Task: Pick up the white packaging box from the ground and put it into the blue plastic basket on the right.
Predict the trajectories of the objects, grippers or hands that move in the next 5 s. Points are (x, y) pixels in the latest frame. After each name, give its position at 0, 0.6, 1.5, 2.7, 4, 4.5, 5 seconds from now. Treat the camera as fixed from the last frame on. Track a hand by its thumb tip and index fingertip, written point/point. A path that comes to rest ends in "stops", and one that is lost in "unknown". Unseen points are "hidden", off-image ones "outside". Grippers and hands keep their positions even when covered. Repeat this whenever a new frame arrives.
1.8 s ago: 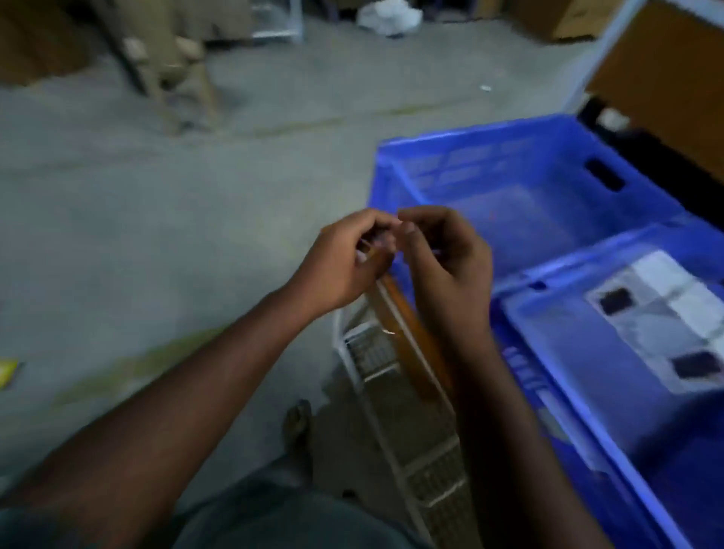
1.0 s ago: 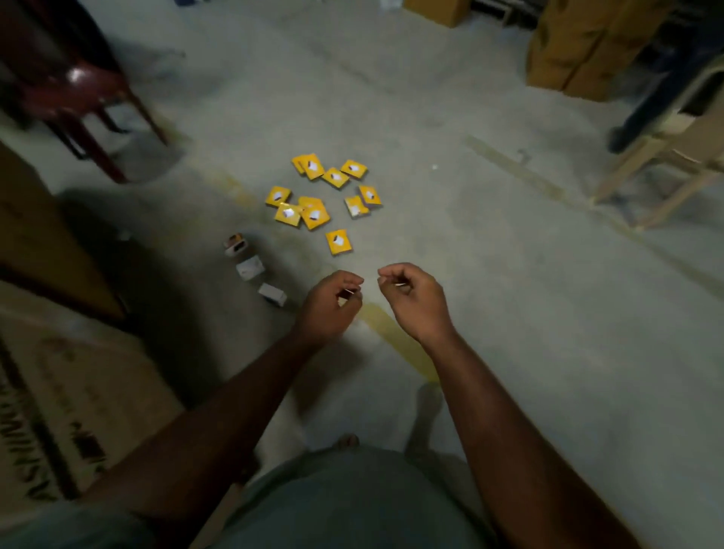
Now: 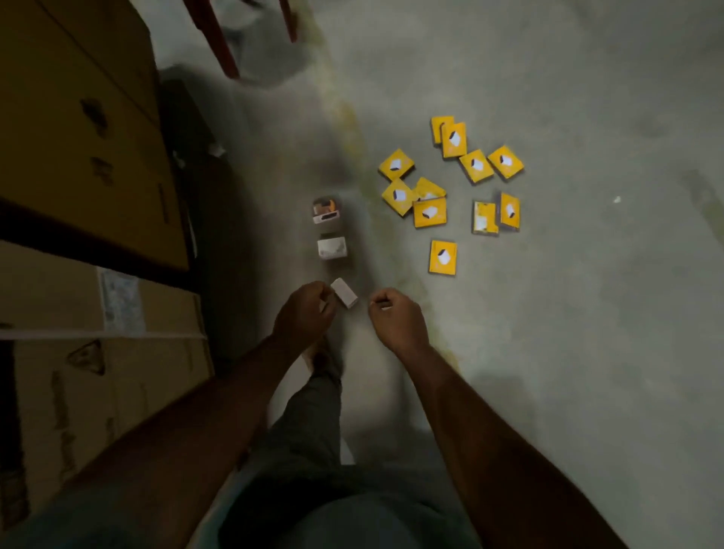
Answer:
white packaging box: (344, 292) (339, 288) (372, 288) outside hidden hidden hidden
white packaging box: (331, 248) (331, 248) (348, 261) outside hidden hidden hidden
left hand: (329, 306)/(328, 298) (325, 269)/(325, 260) (346, 267)/(342, 257) outside unknown
right hand: (372, 305)/(370, 302) (332, 287)/(345, 278) (357, 275)/(373, 283) outside unknown

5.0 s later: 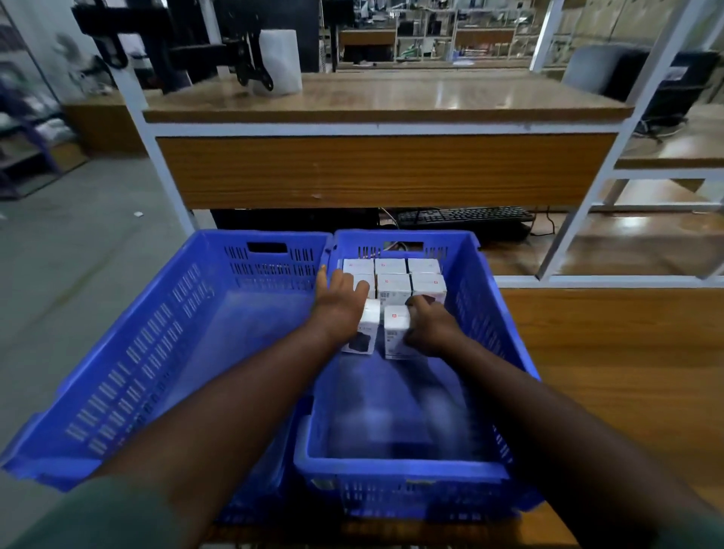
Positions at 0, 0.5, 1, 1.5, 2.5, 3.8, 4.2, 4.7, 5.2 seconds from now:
white packaging box: (397, 332) (391, 327) (391, 318) stops
left hand: (345, 321)/(353, 298) (362, 314)/(359, 305) (364, 311)/(366, 286) (361, 302)/(362, 275) (365, 287)/(369, 268) unknown
right hand: (407, 335)/(409, 306) (405, 329)/(407, 305) (406, 319)/(402, 300) (399, 317)/(390, 283) (403, 280)/(391, 262) unknown

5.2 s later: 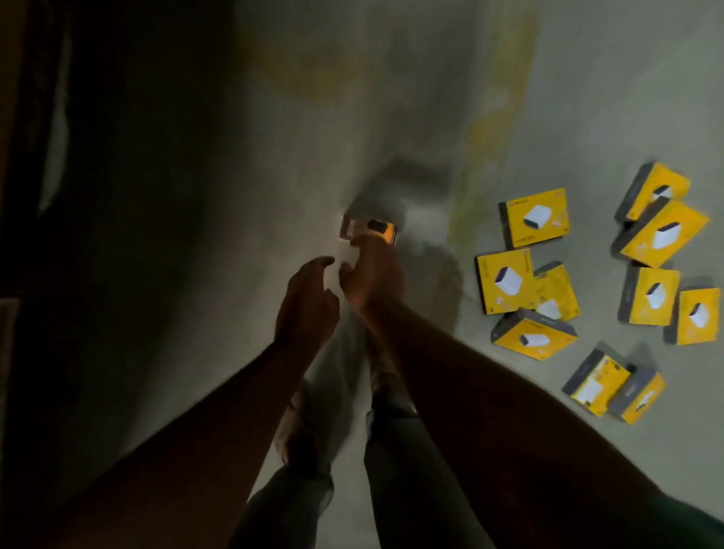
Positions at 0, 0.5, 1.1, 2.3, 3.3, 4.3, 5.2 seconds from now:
white packaging box: (369, 230) (343, 280) hidden hidden hidden hidden hidden
left hand: (328, 293)/(328, 257) (300, 334)/(291, 295) unknown
right hand: (344, 266)/(355, 245) (340, 298)/(355, 282) unknown

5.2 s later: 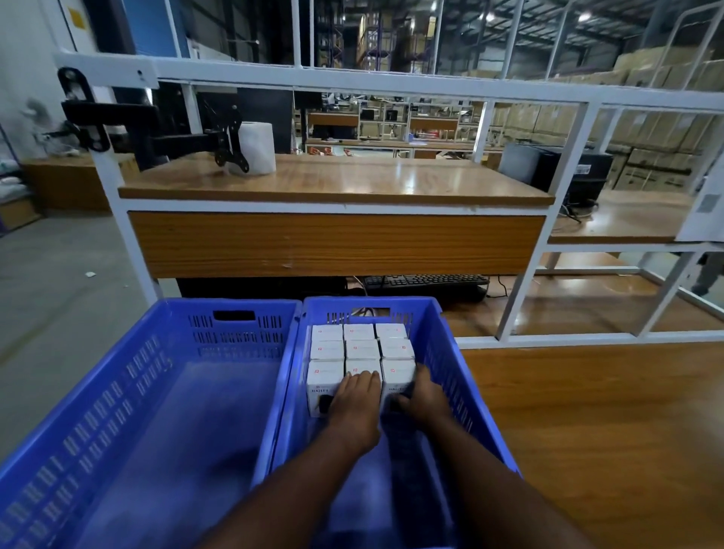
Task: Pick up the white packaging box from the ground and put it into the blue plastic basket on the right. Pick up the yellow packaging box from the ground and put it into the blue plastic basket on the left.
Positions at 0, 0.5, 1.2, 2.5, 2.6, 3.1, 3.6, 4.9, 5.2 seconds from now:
right hand: (397, 397)/(412, 373) (393, 396)/(413, 383) (388, 399)/(425, 348) unknown

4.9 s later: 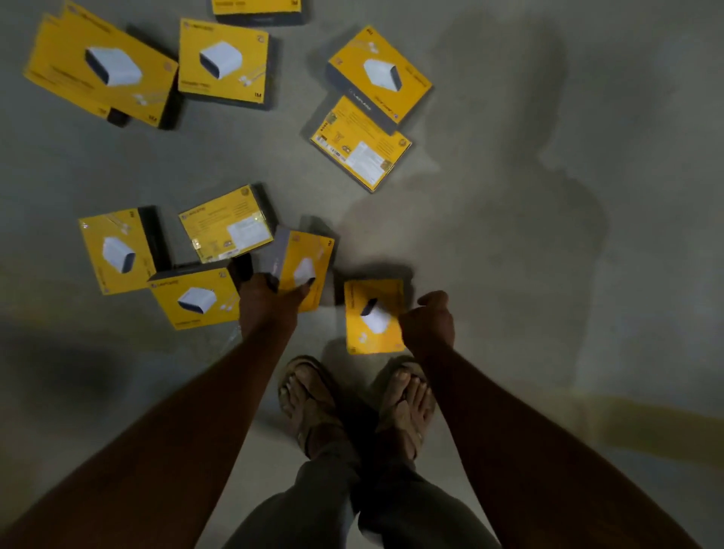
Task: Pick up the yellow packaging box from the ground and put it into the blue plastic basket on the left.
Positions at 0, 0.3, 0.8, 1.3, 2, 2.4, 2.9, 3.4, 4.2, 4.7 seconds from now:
yellow packaging box: (303, 269) (305, 297) (310, 316) hidden hidden hidden hidden hidden hidden hidden
yellow packaging box: (374, 316) (357, 328) (367, 319) hidden hidden hidden hidden hidden hidden hidden
left hand: (310, 284)/(281, 292) (311, 318)/(279, 307) (323, 333)/(295, 332) unknown
right hand: (402, 315)/(425, 304) (364, 334)/(400, 342) (348, 321)/(366, 322) unknown

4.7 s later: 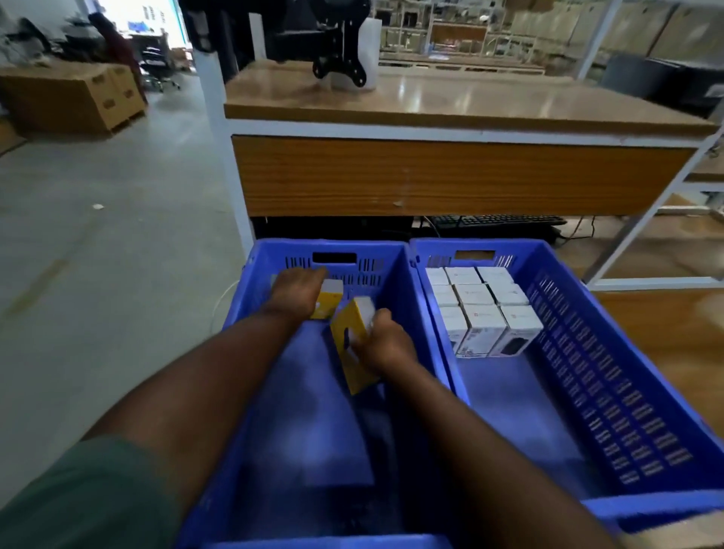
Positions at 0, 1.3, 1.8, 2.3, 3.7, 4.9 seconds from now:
yellow packaging box: (325, 299) (315, 294) (316, 292) (318, 290) (319, 287) outside
yellow packaging box: (354, 343) (351, 282) (361, 289) (358, 285) (359, 284) outside
left hand: (312, 301)/(322, 272) (306, 289)/(307, 278) (305, 291)/(305, 279) (309, 292)/(310, 279) (307, 299)/(310, 277) outside
right hand: (350, 333)/(373, 327) (351, 286)/(368, 267) (358, 293)/(381, 283) (346, 295)/(378, 286) (341, 303)/(360, 302) outside

